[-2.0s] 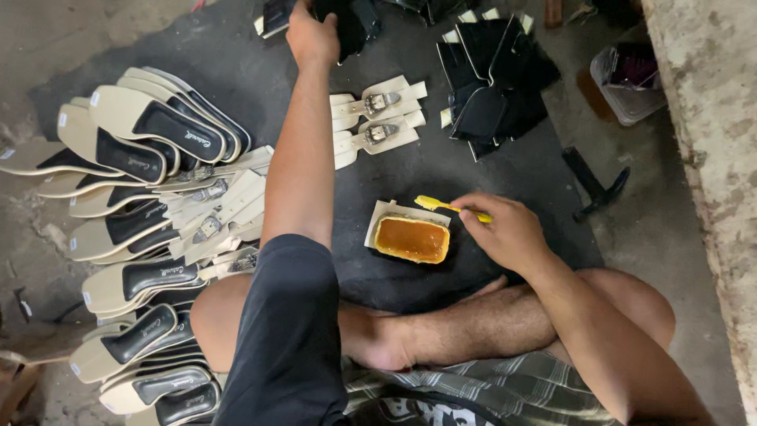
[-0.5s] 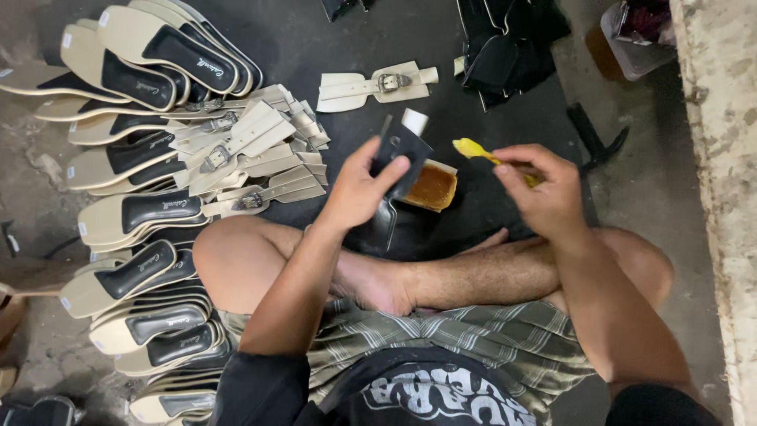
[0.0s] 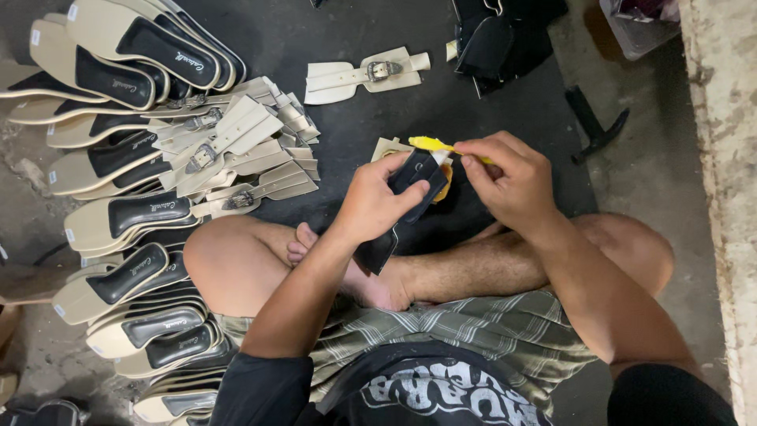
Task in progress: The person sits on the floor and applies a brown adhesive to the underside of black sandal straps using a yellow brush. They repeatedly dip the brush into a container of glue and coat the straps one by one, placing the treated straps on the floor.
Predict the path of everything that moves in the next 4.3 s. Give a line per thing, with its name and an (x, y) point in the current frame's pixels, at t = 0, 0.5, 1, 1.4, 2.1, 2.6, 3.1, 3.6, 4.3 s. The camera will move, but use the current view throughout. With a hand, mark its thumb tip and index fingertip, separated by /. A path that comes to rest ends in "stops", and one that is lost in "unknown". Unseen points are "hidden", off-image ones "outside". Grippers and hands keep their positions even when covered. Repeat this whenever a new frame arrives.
yellow glue brush: (452, 149) (466, 162) (472, 139) (474, 136) (460, 162) (471, 173) (472, 179) (463, 174) (458, 174)
black-backed cream buckle strap: (399, 208) (382, 191) (395, 206) (397, 209) (384, 196) (393, 159) (338, 142) (353, 146) (354, 149)
left hand: (423, 187)/(421, 159) (397, 160)/(392, 139) (419, 183)/(417, 163) (420, 188)/(421, 167) (406, 169)/(405, 156) (402, 158)/(402, 134) (381, 144)/(378, 138) (396, 148)/(396, 146) (391, 151)/(385, 142)
right hand: (465, 158)/(461, 144) (480, 165)/(474, 155) (481, 145)/(478, 132) (482, 145)/(480, 132) (472, 163)/(469, 158) (443, 189)/(447, 179) (453, 180)/(448, 173) (468, 180)/(462, 168) (461, 177)/(456, 164)

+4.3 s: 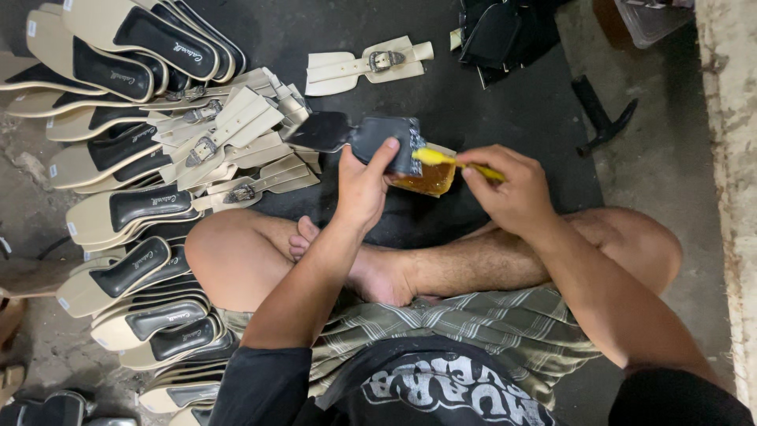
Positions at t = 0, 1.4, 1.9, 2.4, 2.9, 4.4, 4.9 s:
yellow glue brush: (460, 164) (458, 139) (473, 166) (485, 189) (483, 188) (485, 160) (470, 167)
black-backed cream buckle strap: (354, 137) outside outside outside outside hidden hidden
black-backed cream buckle strap: (367, 65) (367, 65) (356, 61) (360, 174) (318, 141) (393, 208) (386, 198)
left hand: (392, 141)/(385, 131) outside (368, 64)/(370, 29) (365, 138)/(367, 131) (366, 149)/(381, 114) (423, 177)/(422, 151) (410, 161)/(410, 151)
right hand: (463, 168)/(458, 154) (467, 141)/(462, 131) (458, 172)/(452, 163) (470, 197)/(464, 186) (471, 193)/(464, 182) (487, 164)/(485, 151) (481, 172)/(475, 161)

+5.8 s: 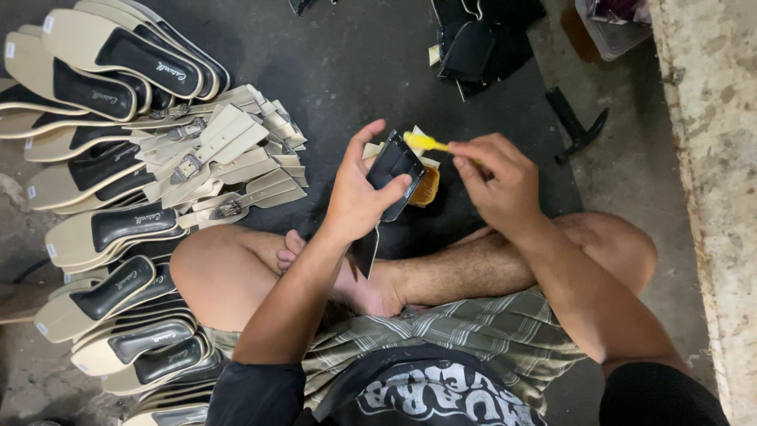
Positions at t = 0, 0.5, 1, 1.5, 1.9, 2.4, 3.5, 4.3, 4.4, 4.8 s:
yellow glue brush: (447, 148) (454, 140) (441, 173) (441, 164) (457, 185) (454, 153) (436, 149) (471, 89) (474, 87) (544, 33)
black-backed cream buckle strap: (382, 204) (384, 204) (377, 162) (323, 140) (320, 143) (345, 152) (402, 149) (456, 104) (463, 98) (513, 61)
left hand: (407, 181)/(382, 123) (410, 185)/(390, 124) (352, 133)/(352, 121) (363, 138)/(365, 127) (360, 136)/(349, 127) (389, 149)/(381, 137) (426, 206)/(415, 188) (388, 163)/(380, 143) (385, 160)/(377, 139) (340, 146)/(332, 131)
right hand: (457, 156)/(454, 143) (459, 153)/(454, 138) (426, 196)/(428, 176) (453, 174)/(448, 162) (450, 190)/(442, 179) (462, 162)/(458, 149) (433, 178)/(432, 152) (460, 122)/(466, 112) (463, 121)/(470, 112) (522, 69)/(530, 60)

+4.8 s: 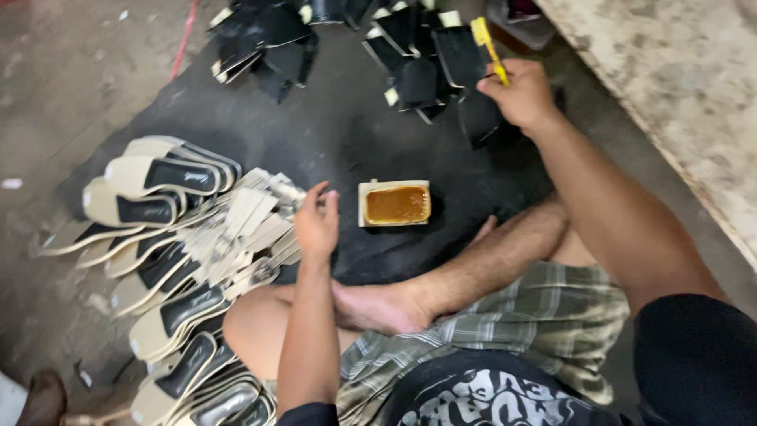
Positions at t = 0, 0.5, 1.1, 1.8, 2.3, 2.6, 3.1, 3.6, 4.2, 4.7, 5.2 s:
yellow glue brush: (491, 51) (445, 40) (420, 201) (440, 220) (410, 203) (416, 223) (429, 201) (457, 208) (406, 208) (406, 195) (405, 202)
black-backed cream buckle strap: (468, 83) (440, 56) (414, 62) stops
black-backed cream buckle strap: hidden hidden (208, 227) (196, 234) (319, 287) (304, 273) (370, 322) (278, 258) (277, 247) (285, 248) (279, 251)
left hand: (334, 196)/(326, 184) (343, 191)/(334, 180) (258, 211)/(225, 184) (232, 199)/(220, 190) (378, 253)/(375, 229) (353, 233)/(350, 213) (409, 339)/(426, 309) (350, 243)/(323, 228) (353, 222)/(332, 211) (353, 224)/(332, 211) (342, 221)/(320, 211)
right hand: (481, 86)/(487, 76) (443, 53)/(440, 38) (430, 203)/(421, 191) (447, 221)/(438, 211) (421, 207)/(412, 198) (430, 217)/(422, 211) (420, 208)/(413, 200) (440, 210)/(434, 202) (418, 213)/(410, 203) (417, 201)/(411, 189) (415, 205)/(410, 193)

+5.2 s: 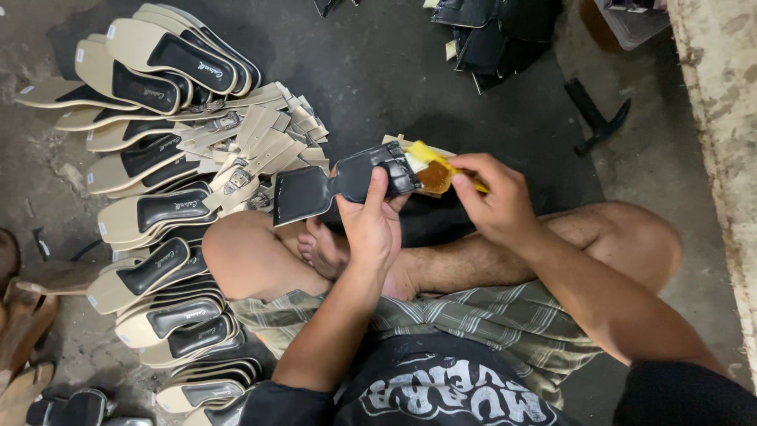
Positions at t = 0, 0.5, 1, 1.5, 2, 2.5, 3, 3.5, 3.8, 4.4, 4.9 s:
yellow glue brush: (450, 167) (505, 108) (502, 103) (468, 164) (490, 191) (462, 173) (473, 183) (471, 161) (471, 159) (455, 171) (452, 185)
black-backed cream buckle strap: (341, 183) (396, 59) (405, 50) (392, 58) stops
black-backed cream buckle strap: hidden hidden hidden hidden (237, 130) (383, 219) (375, 206) (424, 261) (350, 212) (346, 180) (331, 180)
left hand: (379, 170)/(355, 154) (399, 79)/(386, 63) (409, 73)/(395, 54) (294, 135)/(278, 88) (236, 120)/(226, 108) (402, 203)/(406, 169) (391, 186)/(392, 161) (418, 310)/(432, 286) (396, 233)/(390, 199) (401, 179)/(383, 159) (376, 166)/(367, 154)
right hand: (460, 173)/(458, 159) (512, 115)/(514, 103) (509, 114)/(510, 100) (458, 170)/(453, 161) (469, 197)/(466, 185) (469, 174)/(466, 163) (479, 188)/(474, 177) (457, 165)/(454, 156) (459, 166)/(457, 156) (462, 176)/(458, 163) (461, 189)/(458, 178)

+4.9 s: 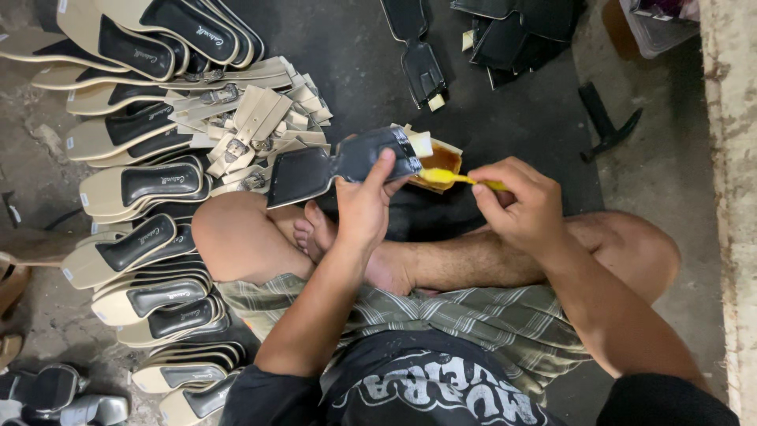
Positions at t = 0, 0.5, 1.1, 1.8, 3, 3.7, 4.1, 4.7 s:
yellow glue brush: (466, 180) (464, 157) (462, 161) (467, 158) (475, 162) (495, 165) (480, 165) (479, 171)
black-backed cream buckle strap: (341, 166) (350, 174) (353, 174) (352, 169) (369, 58) stops
black-backed cream buckle strap: hidden hidden hidden hidden hidden (379, 182) (403, 226) (396, 220)
left hand: (388, 155)/(379, 141) (390, 159)/(371, 142) (386, 154)/(382, 137) (387, 157)/(381, 139) (274, 122)/(242, 76) (390, 153)/(384, 131) (435, 209)/(434, 180) (428, 199)/(429, 169)
right hand: (475, 184)/(472, 173) (471, 168)/(472, 152) (473, 170)/(472, 155) (474, 166)/(473, 153) (469, 168)/(466, 157) (497, 171)/(496, 158) (488, 172)/(485, 158) (490, 175)/(489, 164)

